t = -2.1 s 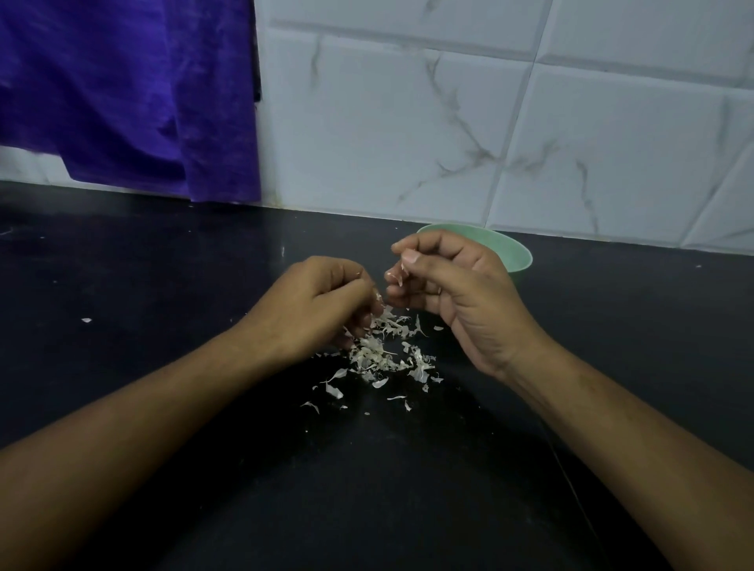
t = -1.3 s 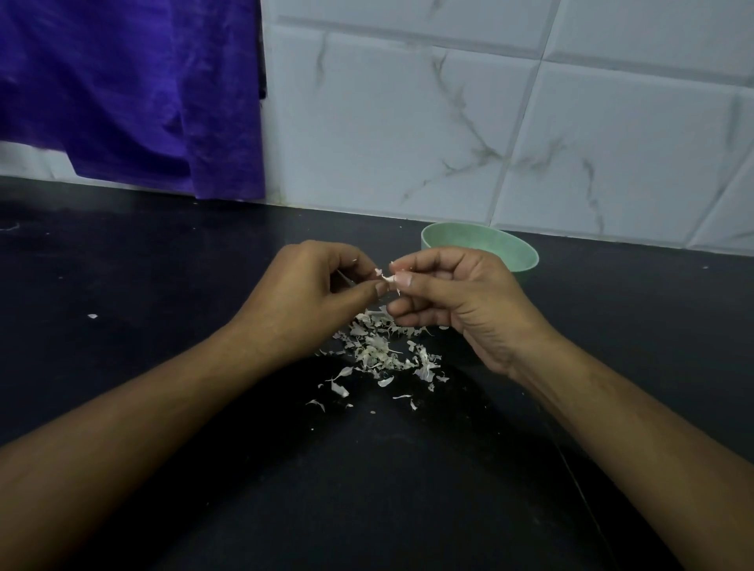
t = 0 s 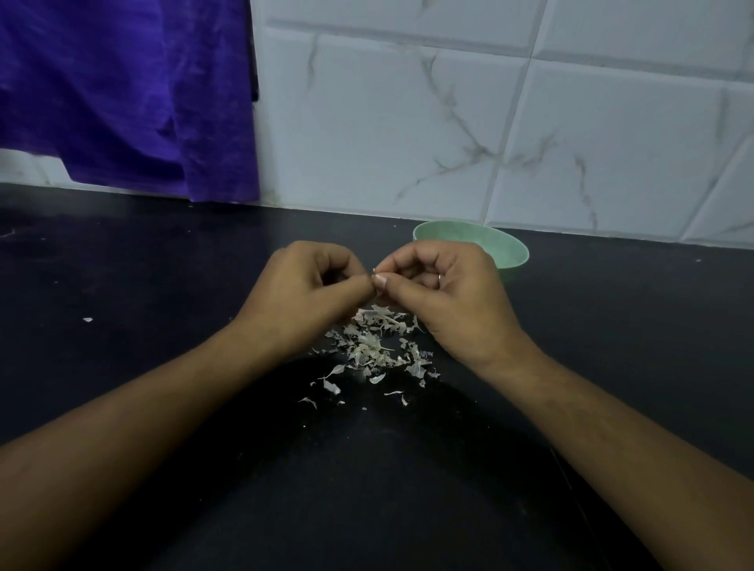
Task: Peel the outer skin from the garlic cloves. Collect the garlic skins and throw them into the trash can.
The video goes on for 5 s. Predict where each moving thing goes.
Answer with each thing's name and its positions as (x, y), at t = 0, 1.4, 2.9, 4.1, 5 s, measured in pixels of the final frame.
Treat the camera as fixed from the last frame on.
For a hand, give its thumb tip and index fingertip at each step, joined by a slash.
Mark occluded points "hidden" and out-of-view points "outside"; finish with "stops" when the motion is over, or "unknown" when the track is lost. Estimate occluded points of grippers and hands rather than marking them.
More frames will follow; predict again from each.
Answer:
small garlic clove: (375, 278) (393, 268) hidden hidden hidden
left hand: (375, 283)/(363, 300) (380, 277)/(381, 260) (382, 287)/(380, 293) (364, 279)/(336, 290) (324, 246)/(324, 264)
right hand: (382, 280)/(380, 277) (397, 263)/(403, 265) (477, 209)/(478, 212) (390, 311)/(398, 311) (468, 273)/(433, 288)

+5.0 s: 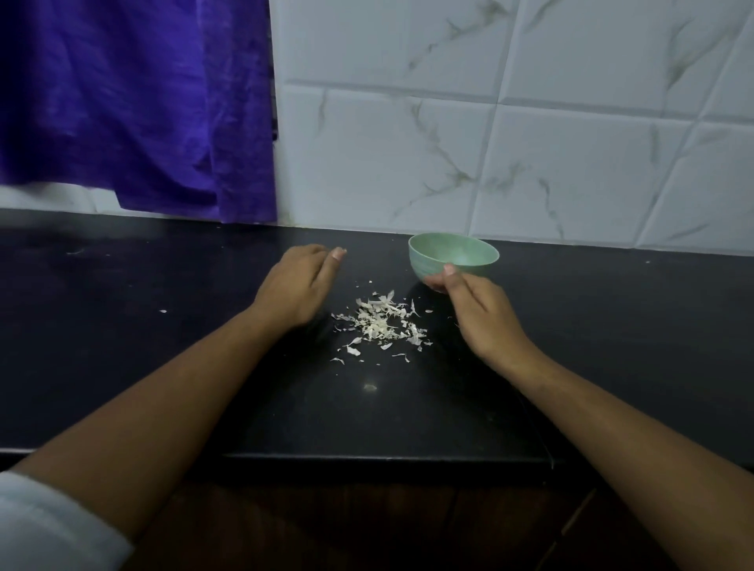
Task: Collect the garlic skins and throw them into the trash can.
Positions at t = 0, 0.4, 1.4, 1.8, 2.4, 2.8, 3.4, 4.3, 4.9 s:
pile of papery garlic skins: (379, 323) (379, 323) (379, 323) (379, 341) stops
left hand: (343, 251)/(339, 267) (358, 249)/(376, 278) (362, 248)/(387, 279) (367, 273)/(365, 283) (356, 227)/(377, 267) (347, 211)/(385, 250) (320, 208)/(359, 248) (366, 229)/(392, 265) (396, 277)/(398, 285)
right hand: (449, 266)/(424, 280) (429, 252)/(395, 272) (457, 251)/(414, 285) (423, 241)/(374, 272) (462, 247)/(416, 281) (474, 245)/(425, 278) (419, 232)/(384, 271) (470, 241)/(420, 274) (450, 273)/(434, 286)

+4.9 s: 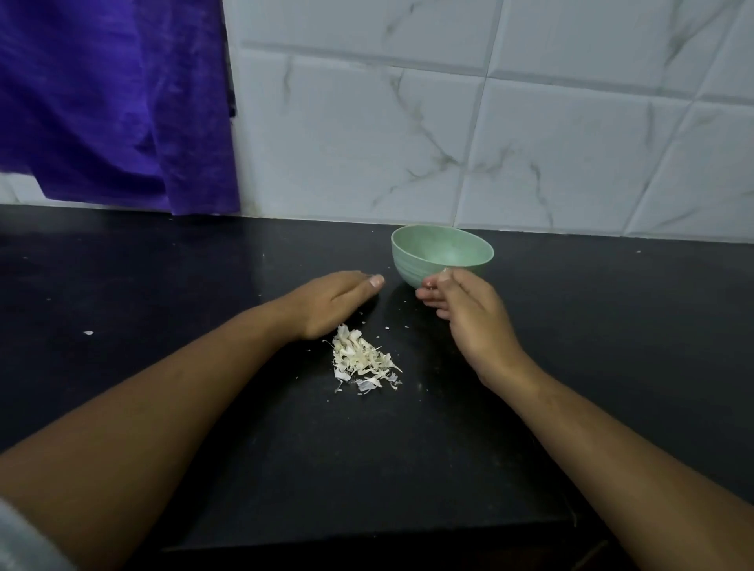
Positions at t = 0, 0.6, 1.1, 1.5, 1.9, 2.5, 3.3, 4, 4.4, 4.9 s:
left hand: (379, 281)/(381, 288) (320, 252)/(298, 274) (279, 244)/(301, 266) (380, 290)/(390, 311) (290, 239)/(326, 260) (293, 238)/(330, 268) (292, 242)/(328, 271) (296, 244)/(330, 273) (337, 310)/(360, 296) (331, 281)/(336, 318)
right hand: (441, 276)/(423, 291) (398, 300)/(377, 291) (351, 309)/(349, 290) (445, 257)/(401, 278) (378, 251)/(339, 290) (427, 239)/(366, 278) (363, 254)/(333, 296) (440, 228)/(377, 269) (436, 226)/(373, 258) (386, 260)/(371, 304)

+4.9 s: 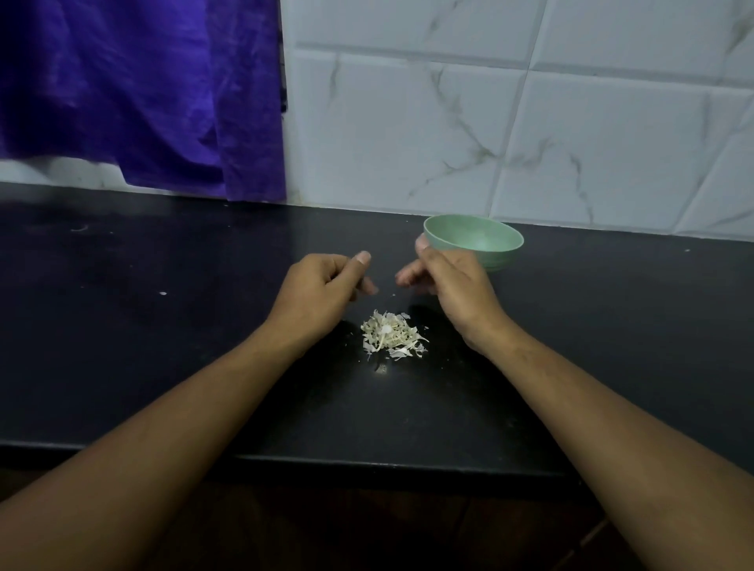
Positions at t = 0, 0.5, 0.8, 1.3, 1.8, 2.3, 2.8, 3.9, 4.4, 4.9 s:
pile of papery garlic skins: (391, 334) (391, 334) (391, 337) (391, 337) (391, 337) (391, 337) (391, 337) (391, 337) (391, 337) (377, 325)
left hand: (366, 258)/(369, 291) (345, 242)/(362, 252) (346, 232)/(368, 252) (347, 232)/(371, 255) (388, 279)/(390, 278) (371, 262)/(376, 266) (383, 288)/(366, 289) (344, 250)/(355, 240) (347, 232)/(356, 241) (344, 232)/(352, 241)
right hand: (418, 241)/(401, 281) (417, 234)/(378, 272) (434, 243)/(383, 281) (415, 234)/(373, 278) (452, 209)/(390, 228) (405, 249)/(405, 265) (402, 252)/(401, 279) (392, 278)/(366, 276) (365, 368)/(379, 284) (343, 337)/(365, 318)

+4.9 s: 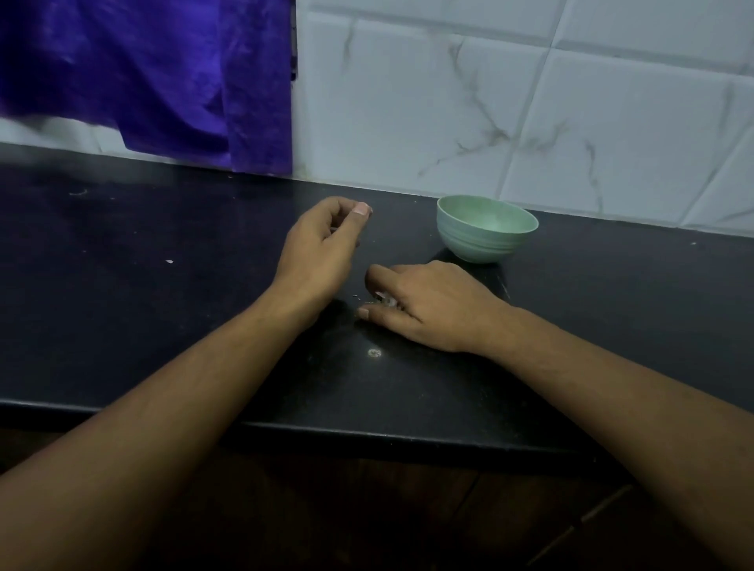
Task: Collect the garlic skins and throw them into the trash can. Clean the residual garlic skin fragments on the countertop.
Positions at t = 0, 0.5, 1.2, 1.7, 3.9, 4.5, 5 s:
pile of papery garlic skins: (390, 301) (394, 305) (479, 265) outside hidden hidden hidden
left hand: (362, 203)/(369, 214) (373, 223)/(378, 232) (441, 221)/(474, 231) outside unknown
right hand: (357, 311)/(378, 294) (364, 303)/(399, 315) (488, 226)/(475, 250) outside unknown

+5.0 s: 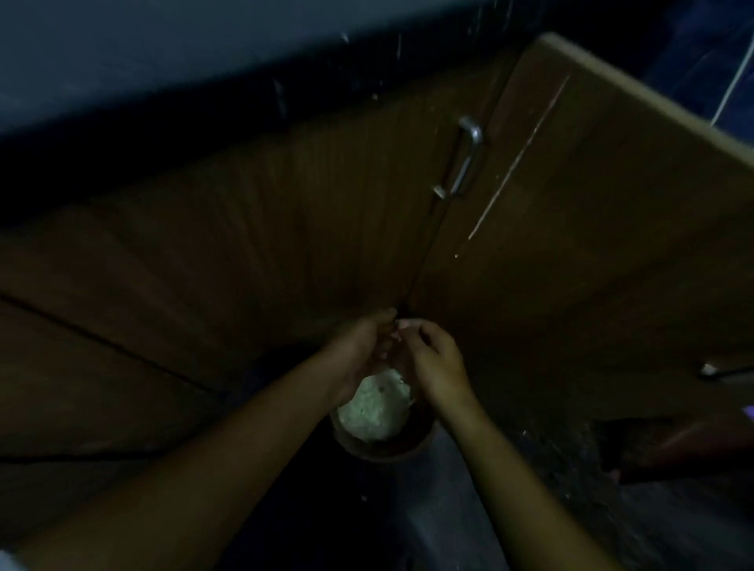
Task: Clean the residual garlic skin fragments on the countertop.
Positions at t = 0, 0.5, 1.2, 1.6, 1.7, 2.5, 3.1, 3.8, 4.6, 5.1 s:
right hand: (402, 325)/(391, 327) outside unknown

